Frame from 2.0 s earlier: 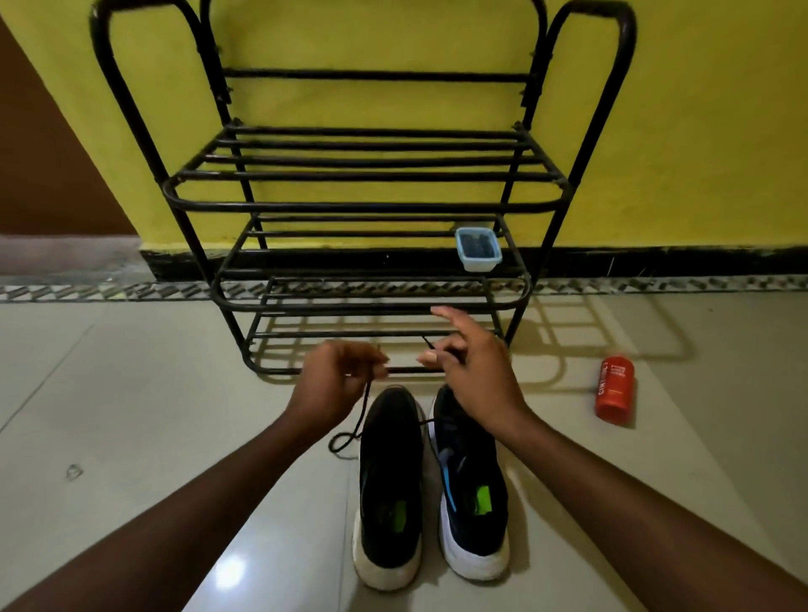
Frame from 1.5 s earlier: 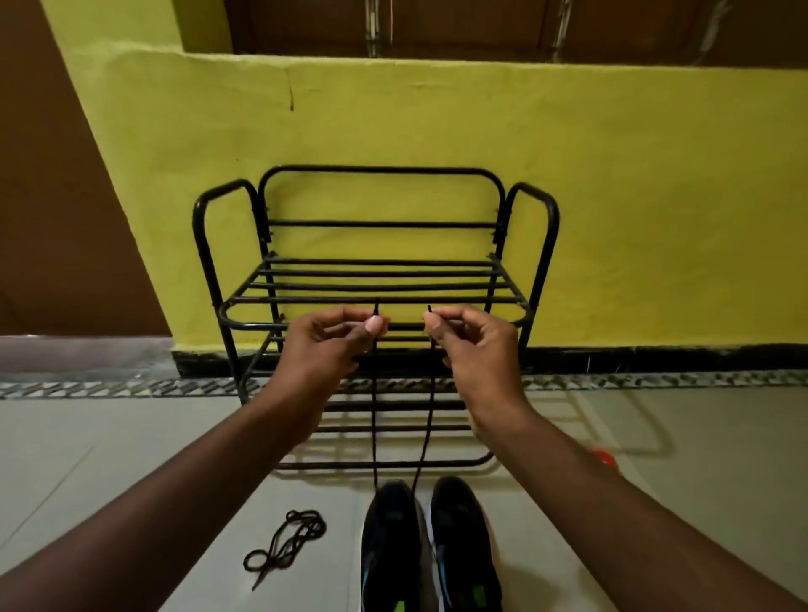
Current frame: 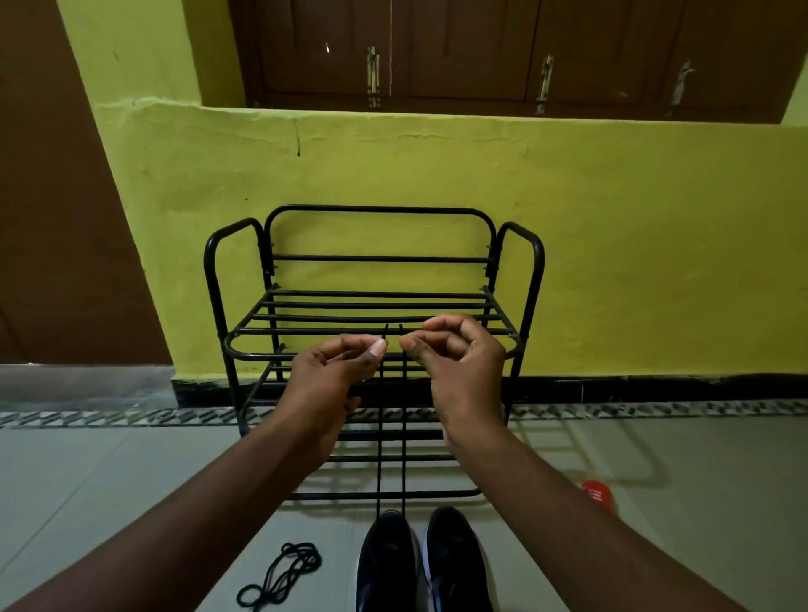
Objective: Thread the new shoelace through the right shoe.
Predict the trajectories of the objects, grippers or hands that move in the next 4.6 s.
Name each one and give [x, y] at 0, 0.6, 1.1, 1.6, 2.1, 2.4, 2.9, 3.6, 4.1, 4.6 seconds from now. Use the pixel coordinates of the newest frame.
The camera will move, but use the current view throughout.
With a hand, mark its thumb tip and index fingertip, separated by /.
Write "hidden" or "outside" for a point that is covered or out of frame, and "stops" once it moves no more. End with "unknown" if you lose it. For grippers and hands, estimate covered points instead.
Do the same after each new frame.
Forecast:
black shoelace: [381, 435] [381, 453] [353, 555] outside outside outside outside outside outside [320, 575]
left hand: [385, 346]/[385, 343] [368, 366]/[376, 366] [361, 522]/[363, 526] [372, 568]/[365, 548] [370, 568]/[368, 560] [366, 571]/[371, 566] [368, 569]/[370, 564] [369, 553]/[371, 557] [361, 550]/[359, 544] [353, 521]/[343, 509]
right hand: [405, 341]/[424, 328] [423, 360]/[437, 350] [420, 481]/[412, 476] [403, 549]/[398, 543] [399, 553]/[391, 545] [391, 554]/[387, 542] [392, 551]/[386, 547] [383, 571]/[389, 552] [400, 597]/[393, 569] outside/[396, 570]

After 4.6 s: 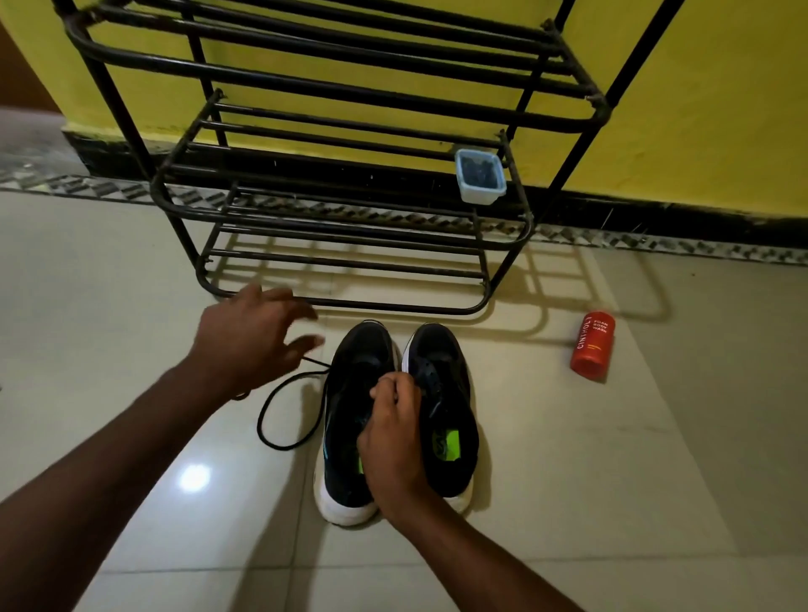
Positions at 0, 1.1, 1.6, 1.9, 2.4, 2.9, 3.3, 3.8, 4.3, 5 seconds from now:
black shoelace: [280, 389] [302, 435] [337, 326] [326, 345] [332, 347] [358, 330] [358, 333] stops
left hand: [323, 335]/[310, 321] [342, 350]/[343, 348] [296, 331]/[304, 332] [263, 371]/[270, 369] [325, 347]/[324, 357] [355, 363]/[341, 360] [365, 359]/[364, 361] [367, 370]/[370, 366] [370, 373]/[367, 371] [374, 373]/[375, 373]
right hand: [370, 425]/[374, 386] [368, 375]/[376, 349] [390, 322]/[388, 316] [417, 322]/[419, 316] [365, 385]/[376, 373] [382, 383]/[387, 355] [394, 382]/[391, 365] [393, 381]/[391, 369] [392, 381]/[392, 369] [397, 372]/[392, 368]

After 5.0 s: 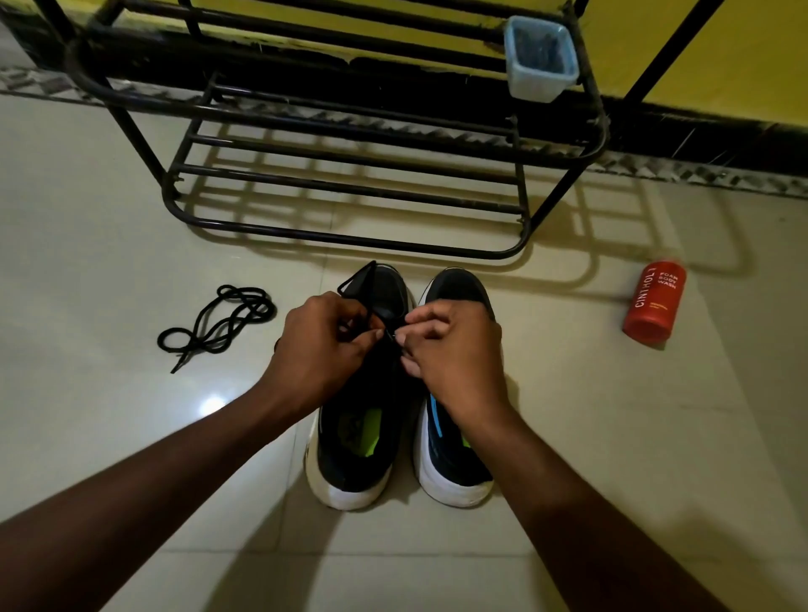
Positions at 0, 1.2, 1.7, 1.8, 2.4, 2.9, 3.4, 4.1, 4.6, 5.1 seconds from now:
black shoelace: [361, 283] [416, 335] [423, 314] [424, 310] [383, 244] [412, 258] [404, 283] [380, 288] [330, 320] [293, 335]
left hand: [380, 329]/[382, 329] [381, 338]/[381, 288] [379, 337]/[379, 295] [382, 329]/[397, 289] [350, 236]/[357, 232] [371, 382]/[379, 333] [340, 344]/[351, 346] [341, 339]/[348, 344] [295, 283]/[298, 275] [312, 257]/[318, 289]
right hand: [409, 329]/[403, 325] [434, 319]/[451, 301] [445, 287]/[443, 294] [449, 274]/[446, 276] [481, 312]/[467, 323] [457, 296]/[447, 303] [389, 336]/[394, 337] [365, 336]/[364, 347] [379, 387]/[389, 320] [390, 392]/[404, 312]

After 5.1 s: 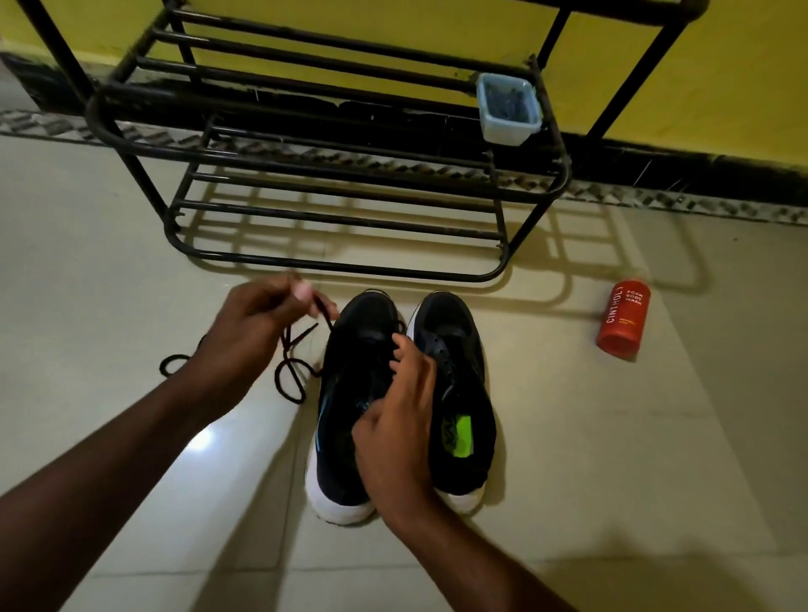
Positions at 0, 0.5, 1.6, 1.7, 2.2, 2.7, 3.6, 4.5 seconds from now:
black shoelace: [295, 358] [299, 372] [292, 385] [293, 346] [319, 329] [357, 324] [377, 328] [376, 328]
left hand: [312, 286]/[318, 315] [312, 342]/[305, 337] [347, 296]/[350, 290] [328, 291]/[333, 289] [277, 352]/[273, 360] [351, 345]/[339, 342] [374, 347]/[379, 353] [380, 357]/[379, 356]
right hand: [384, 409]/[396, 334] [384, 409]/[397, 335] [347, 324]/[355, 289] [362, 303]/[359, 296] [414, 285]/[413, 288] [365, 366]/[377, 334] [396, 362]/[397, 346] [393, 360]/[397, 347]

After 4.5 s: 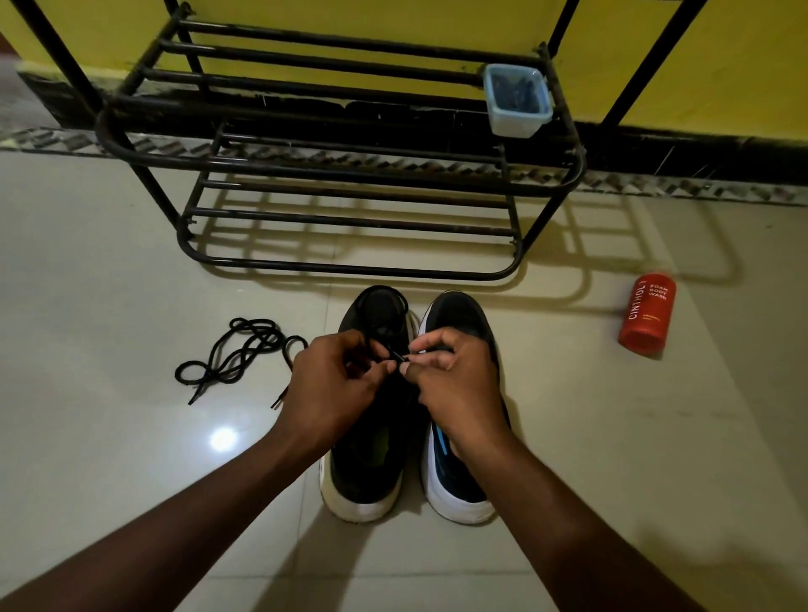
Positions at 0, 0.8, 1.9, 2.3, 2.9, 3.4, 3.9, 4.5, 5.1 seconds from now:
black shoelace: [385, 331] [386, 328] [388, 332] [386, 329] [413, 337] [418, 359] [416, 330] [378, 276] [396, 292]
left hand: [390, 360]/[388, 359] [391, 360]/[394, 360] [379, 361]/[391, 353] [380, 365]/[377, 341] [380, 360]/[358, 336] [380, 363]/[359, 343] [367, 351]/[375, 303] [344, 264]/[356, 265] [377, 397]/[363, 363]
right hand: [403, 363]/[407, 350] [406, 352]/[406, 343] [404, 360]/[404, 350] [419, 349]/[407, 333] [428, 330]/[432, 331] [442, 368]/[429, 343] [426, 307]/[423, 308] [469, 329]/[461, 325] [430, 346]/[424, 349]

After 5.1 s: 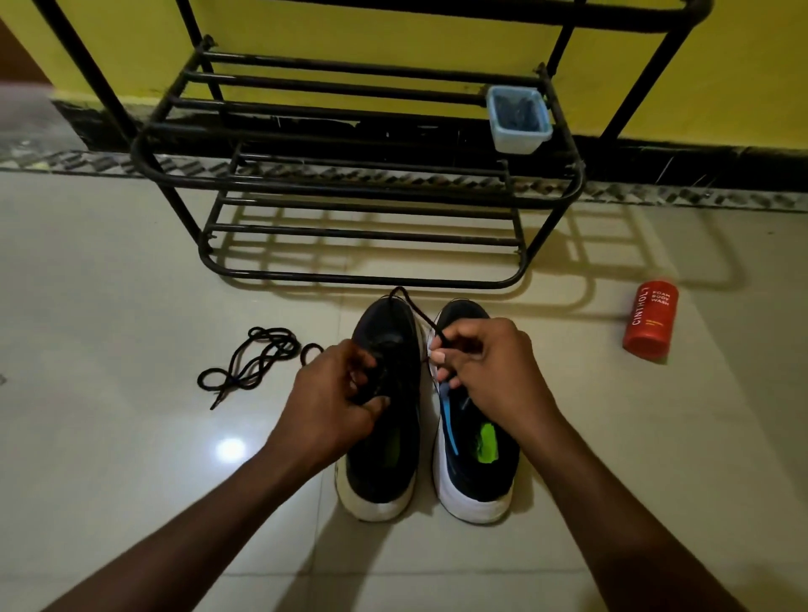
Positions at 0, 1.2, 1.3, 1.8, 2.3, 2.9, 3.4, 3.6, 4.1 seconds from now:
black shoelace: [407, 300] [377, 332] [374, 332] [378, 331] [333, 339] [316, 389] [359, 377] [323, 403] [345, 324]
left hand: [390, 401]/[377, 368] [360, 380]/[369, 374] [361, 378]/[370, 372] [366, 370]/[371, 374] [298, 318]/[305, 314] [315, 291]/[320, 327] [362, 366]/[357, 370] [364, 336]/[365, 336] [322, 339]/[326, 331]
right hand: [440, 351]/[434, 354] [374, 370]/[373, 365] [376, 371]/[373, 365] [376, 368]/[378, 354] [397, 406]/[402, 356] [406, 413]/[407, 359] [402, 413]/[412, 349] [391, 385]/[404, 323] [393, 309]/[390, 317]

